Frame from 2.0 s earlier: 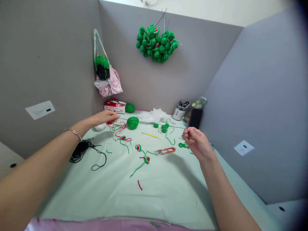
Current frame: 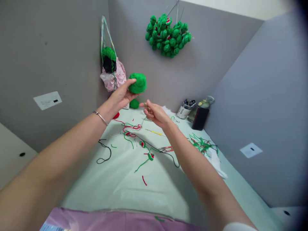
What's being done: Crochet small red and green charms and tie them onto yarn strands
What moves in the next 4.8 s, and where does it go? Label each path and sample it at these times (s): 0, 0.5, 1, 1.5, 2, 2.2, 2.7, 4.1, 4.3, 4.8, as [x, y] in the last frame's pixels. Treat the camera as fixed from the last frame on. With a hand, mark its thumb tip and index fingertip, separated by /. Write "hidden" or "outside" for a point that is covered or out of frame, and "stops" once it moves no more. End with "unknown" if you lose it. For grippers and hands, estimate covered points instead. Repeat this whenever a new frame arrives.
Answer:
green yarn ball: [138, 83] [123, 97] [124, 106] [126, 114] stops
red yarn ball: [116, 116] [116, 116] [116, 116] [116, 116] [116, 115] [117, 112] [114, 84] hidden [114, 117] [114, 117]
left hand: [135, 81]/[138, 80] [125, 97]/[121, 95] unknown
right hand: [149, 99]/[142, 106] [224, 125]/[224, 133] [172, 120]/[170, 118] [140, 126]/[138, 127] [135, 127]/[132, 128] [135, 124]/[133, 124] [159, 113]/[159, 121] [173, 113]/[174, 118] [182, 113]/[182, 115] [108, 152]/[109, 147]

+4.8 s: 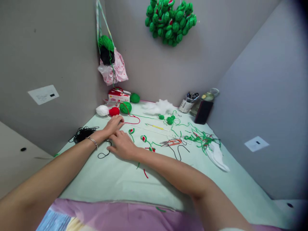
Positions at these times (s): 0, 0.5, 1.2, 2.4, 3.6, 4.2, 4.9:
orange thread snips: [172, 142] [167, 143] [180, 130] [171, 149] [140, 143] stops
black yarn strand with needle: [175, 154] [173, 156] [176, 147] hidden hidden hidden [176, 140]
red and green crochet charm: [152, 150] [164, 149] [219, 167] stops
white yarn strand: hidden hidden hidden [148, 129] [158, 135] [148, 130] [146, 128]
left hand: [124, 123]/[123, 123] [122, 122]/[122, 122] [124, 133]/[124, 124] [144, 129]/[144, 127] [149, 132]/[148, 135] [130, 119]/[131, 118] [148, 120]/[146, 126]
right hand: [109, 147]/[110, 141] [169, 142]/[163, 140] [185, 133]/[181, 130] [182, 152]/[176, 144] [174, 138]/[173, 140] [178, 133]/[175, 131] [171, 132]/[169, 135]

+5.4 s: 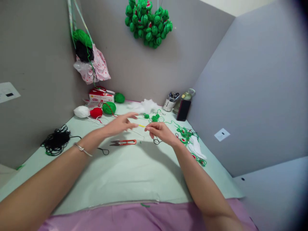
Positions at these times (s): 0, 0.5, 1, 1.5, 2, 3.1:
black yarn strand with needle: [156, 141] [176, 134] stops
white yarn strand: [135, 132] [104, 109] [109, 114] [117, 118] [123, 137] [113, 133]
left hand: [134, 123]/[135, 118] [103, 94]/[106, 101] [104, 95]/[107, 102] [115, 112]/[118, 119] [123, 136]/[123, 135] [137, 138]/[139, 137]
right hand: [148, 128]/[147, 133] [160, 140]/[159, 140] [151, 135]/[146, 130] [130, 132]/[126, 130] [165, 141]/[163, 139] [191, 135]/[189, 135]

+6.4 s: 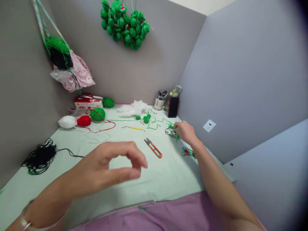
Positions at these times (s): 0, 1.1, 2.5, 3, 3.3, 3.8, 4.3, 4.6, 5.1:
black yarn strand with needle: [170, 133] [143, 129] [136, 140] [133, 137] [135, 139] [134, 143] stops
right hand: [176, 129]/[175, 130] [171, 109]/[173, 109] [136, 136]/[140, 137] [139, 131]/[140, 132] [138, 133]/[141, 133] [135, 138]/[132, 138] [134, 139]/[133, 141] [134, 139]/[134, 142] [135, 140]/[135, 144]

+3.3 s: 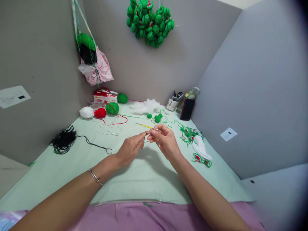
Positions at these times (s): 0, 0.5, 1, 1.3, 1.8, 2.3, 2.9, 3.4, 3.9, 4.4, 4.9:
black yarn strand with needle: [147, 137] [145, 141] [145, 141] [145, 142] [145, 142] [145, 143] [145, 142] [143, 142] [143, 142] [141, 132] [148, 137]
left hand: [143, 139]/[150, 133] [142, 139]/[149, 128] [142, 139]/[148, 128] [142, 139]/[148, 129] [143, 140]/[148, 129] [141, 140]/[148, 131] [141, 140]/[148, 133] [145, 135]/[143, 135] [144, 136]/[142, 139] [132, 127]/[129, 127] [147, 142]/[145, 148]
right hand: [152, 131]/[154, 131] [148, 135]/[145, 135] [147, 137]/[146, 138] [147, 137]/[147, 140] [147, 137]/[147, 141] [148, 137]/[146, 140] [147, 137]/[147, 140] [147, 137]/[146, 139] [150, 136]/[148, 139] [157, 132]/[155, 133] [160, 128]/[160, 130]

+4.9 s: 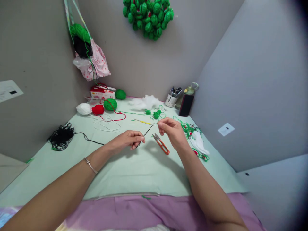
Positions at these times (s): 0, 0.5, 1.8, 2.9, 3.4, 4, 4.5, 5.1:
black yarn strand with needle: [147, 132] [157, 131] [173, 146] [179, 146] [179, 146] [179, 146] [179, 146] hidden
red and green crochet charm: [196, 153] [196, 153] [196, 153] [196, 153] [196, 153] [196, 153] [197, 145] [191, 143]
red and green crochet charm: hidden hidden [192, 134] [183, 128] [179, 127] [166, 121] [178, 151] [181, 154]
left hand: [146, 138]/[144, 144] [144, 142]/[143, 145] [143, 142]/[144, 143] [162, 135]/[160, 136] [179, 126]/[175, 127] [168, 118]/[163, 121] [188, 144]/[184, 147] [194, 149]/[190, 151]
right hand: [158, 124]/[159, 126] [181, 115]/[184, 116] [204, 119]/[202, 114] [185, 127]/[184, 129] [190, 127]/[188, 129] [202, 147]/[200, 148] [201, 144]/[201, 146] [201, 147]/[200, 149]

